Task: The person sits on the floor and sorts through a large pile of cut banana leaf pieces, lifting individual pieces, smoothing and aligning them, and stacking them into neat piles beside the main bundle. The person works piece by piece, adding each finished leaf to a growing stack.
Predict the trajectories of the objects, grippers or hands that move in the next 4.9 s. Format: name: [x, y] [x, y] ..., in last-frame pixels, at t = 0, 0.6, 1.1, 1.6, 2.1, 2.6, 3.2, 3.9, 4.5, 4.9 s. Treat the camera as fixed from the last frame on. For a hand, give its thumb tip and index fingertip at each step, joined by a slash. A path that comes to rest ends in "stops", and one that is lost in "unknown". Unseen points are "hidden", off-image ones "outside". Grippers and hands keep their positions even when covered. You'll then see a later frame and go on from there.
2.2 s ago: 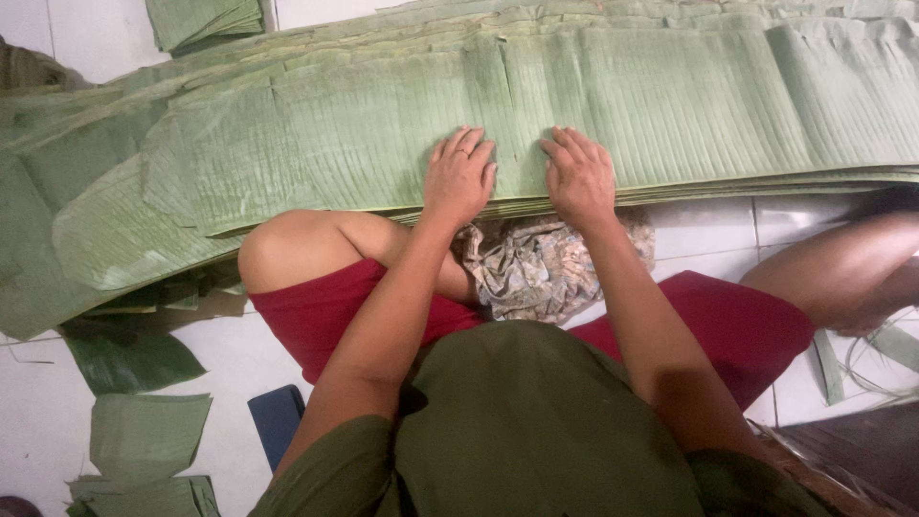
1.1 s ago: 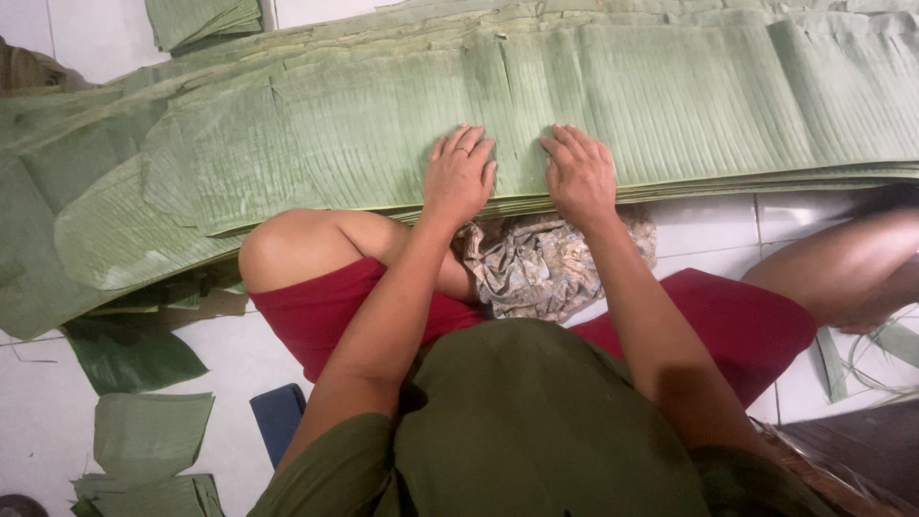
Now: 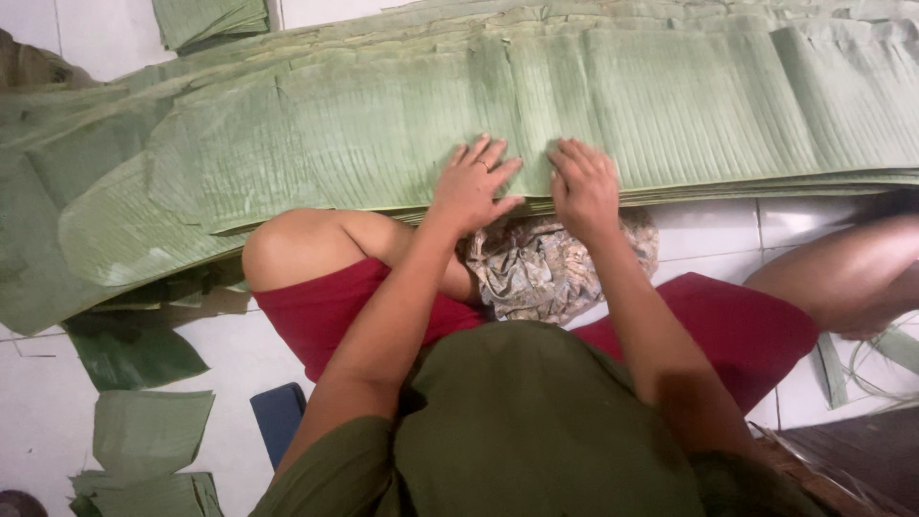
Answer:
banana leaf, torn into a stack of squares: [560, 115] [645, 122] [660, 107] [661, 121] [680, 132] [601, 116] [609, 105] [763, 120] [583, 123] [569, 121]
left hand: [520, 201]/[519, 159] [568, 213]/[570, 173] [549, 175]/[560, 155] [544, 169]/[532, 144] [521, 148]/[525, 127] [510, 144]/[499, 110] [510, 153]/[494, 121] [513, 142]/[495, 112] [411, 91]/[393, 65] [542, 170]/[553, 145]
right hand: [556, 174]/[551, 153] [696, 186]/[685, 190] [618, 185]/[610, 191] [635, 226]/[627, 221] [681, 252]/[669, 250] [530, 230]/[519, 243] [637, 178]/[637, 180] [887, 257]/[865, 246] [552, 229]/[553, 229] [626, 185]/[616, 198]

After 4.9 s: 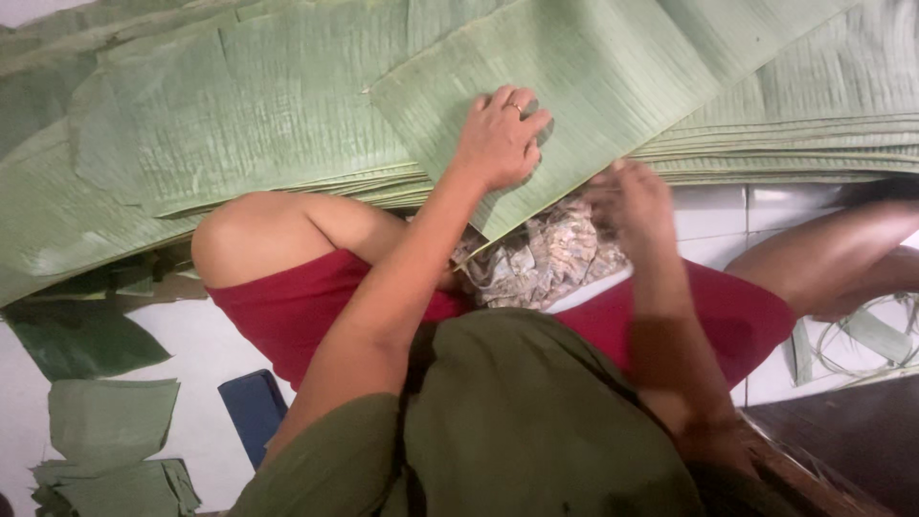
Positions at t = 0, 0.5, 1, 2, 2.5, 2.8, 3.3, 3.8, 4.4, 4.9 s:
banana leaf, torn into a stack of squares: [560, 93] [608, 106] [589, 125] [600, 105] [622, 129] [555, 113] [530, 107] [557, 116] [490, 138] [498, 125]
left hand: [529, 147]/[541, 119] [529, 146]/[524, 124] [462, 63]/[461, 37] [529, 144]/[527, 106] [513, 127]/[511, 93] [437, 66]/[417, 30] [530, 143]/[534, 116] [536, 141]/[536, 98] [518, 121]/[517, 85] [518, 117]/[516, 78]
right hand: [617, 167]/[606, 180] [652, 204]/[649, 200] [596, 251]/[588, 247] [634, 187]/[627, 186] [671, 237]/[665, 240] [523, 219]/[519, 222] [613, 128]/[602, 140] [627, 169]/[618, 169] [705, 263]/[702, 262] [512, 212]/[508, 216]

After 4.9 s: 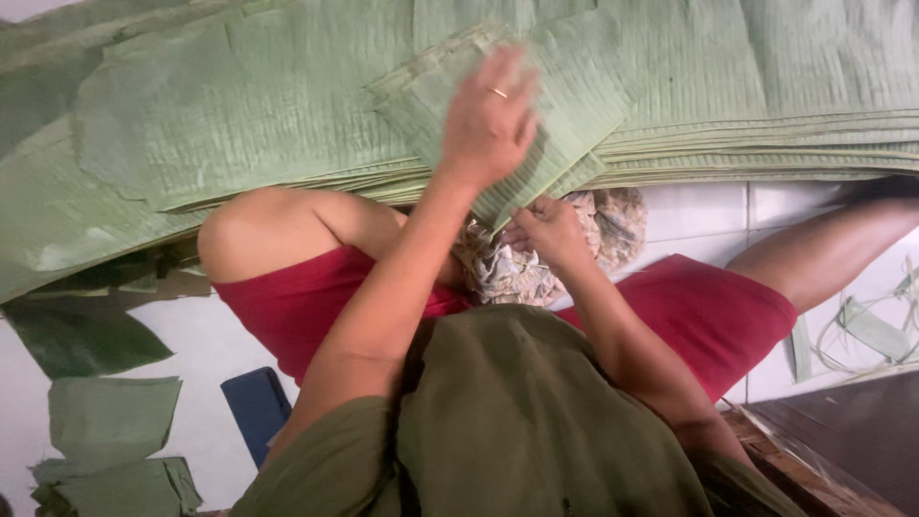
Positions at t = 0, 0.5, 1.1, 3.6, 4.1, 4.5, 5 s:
banana leaf, torn into a stack of squares: [503, 122] [499, 122] [484, 131] [482, 126] stops
small banana leaf tip offcut: hidden [596, 67] [668, 180] [152, 179] [91, 418] [111, 417] [111, 417]
left hand: [524, 114]/[522, 76] [538, 151]/[543, 125] [535, 148]/[536, 110] [162, 227]/[132, 219] [94, 438]/[61, 447] [156, 282]/[109, 277] [456, 174]/[421, 132]
right hand: [515, 209]/[512, 214] [591, 141]/[589, 143] [676, 246]/[663, 240] [542, 133]/[558, 98] [544, 131]/[560, 97] [544, 130]/[557, 98] [532, 127]/[551, 81]

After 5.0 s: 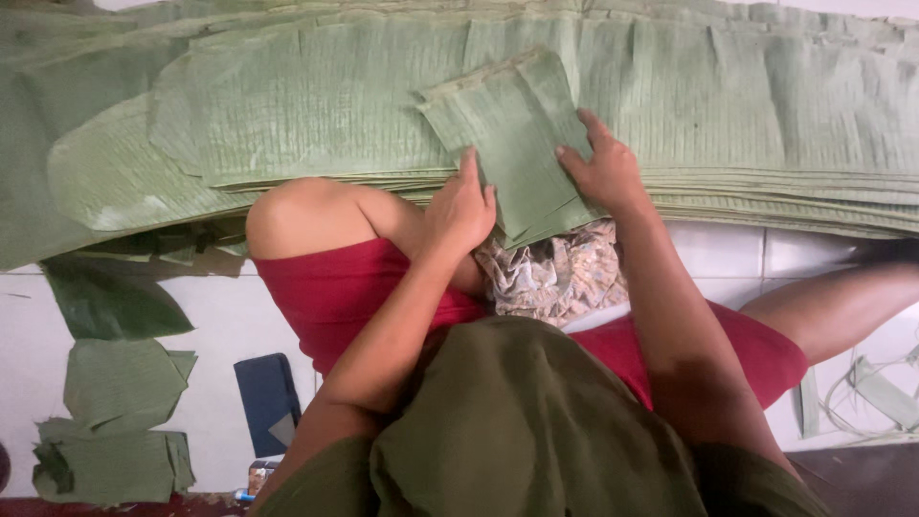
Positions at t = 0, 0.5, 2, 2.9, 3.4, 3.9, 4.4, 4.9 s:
banana leaf, torn into a stack of squares: [514, 146] [557, 129] [514, 155] outside outside outside outside outside
long banana leaf: hidden hidden [404, 59] [404, 59] [404, 59] [404, 59] outside [630, 88]
left hand: [488, 188]/[460, 146] [495, 174]/[474, 145] [464, 183]/[455, 171] [270, 7]/outside outside outside [482, 168]/[482, 149] [554, 209]/[577, 188]
right hand: [563, 154]/[586, 114] [589, 180]/[601, 151] [568, 201]/[551, 196] [532, 186]/[536, 153] [537, 197]/[543, 165] [536, 197]/[541, 164] [559, 189]/[565, 166] [634, 191]/[623, 206]

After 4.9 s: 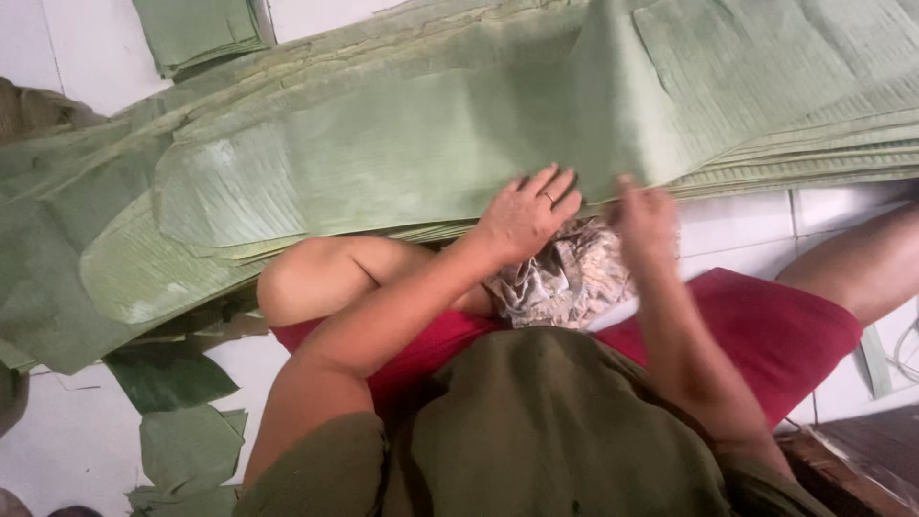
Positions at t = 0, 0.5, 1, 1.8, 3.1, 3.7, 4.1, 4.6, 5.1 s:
long banana leaf: [574, 122] [695, 121] [697, 118] [637, 134] [630, 115] [606, 154] [586, 132] [591, 128] [628, 110]
left hand: [551, 217]/[570, 192] [582, 211]/[586, 180] [584, 187]/[602, 167] [533, 122]/[525, 81] [585, 185]/[606, 160] [497, 62]/[491, 41] [551, 154]/[553, 117] [565, 175]/[588, 149] [581, 184]/[598, 144]
right hand: [633, 179]/[626, 196] [638, 192]/[631, 205] [625, 202]/[622, 213] [535, 247]/[533, 242] [658, 170]/[655, 180] [579, 277]/[573, 282] [579, 289]/[577, 285] [672, 185]/[663, 180] [700, 166]/[700, 168]

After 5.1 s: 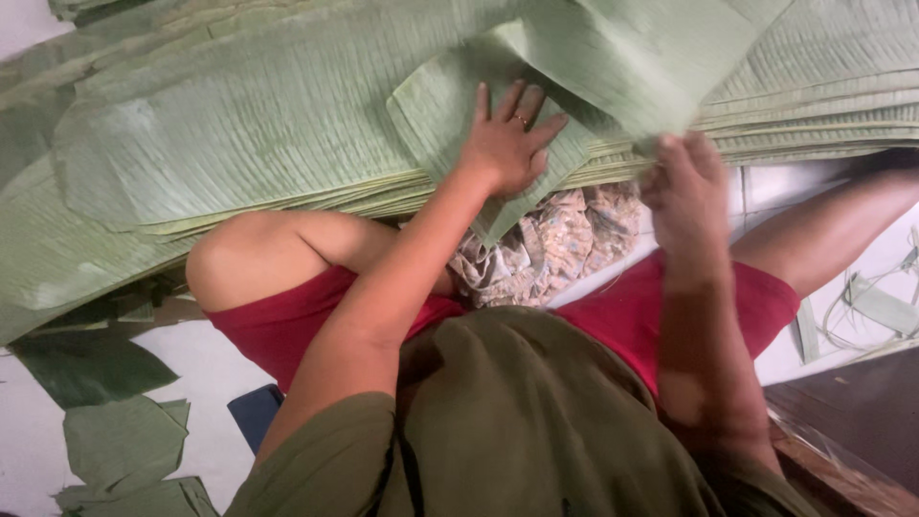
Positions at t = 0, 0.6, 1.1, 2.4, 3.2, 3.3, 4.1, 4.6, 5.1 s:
long banana leaf: [603, 72] [561, 102] [556, 105] [548, 101] [556, 90] [578, 80] [529, 110] [521, 115] [518, 113]
left hand: [544, 158]/[563, 118] [487, 109]/[484, 66] [493, 125]/[490, 86] [507, 126]/[511, 86] [529, 155]/[544, 132] [528, 154]/[540, 131] [513, 127]/[515, 87] [513, 130]/[514, 89] [520, 136]/[535, 110]
right hand: [663, 142]/[663, 145] [507, 242]/[500, 242] [641, 228]/[641, 223] [525, 233]/[522, 236] [594, 149]/[592, 158] [614, 147]/[613, 158] [501, 256]/[501, 264] [560, 255]/[562, 259] [594, 120]/[592, 131]

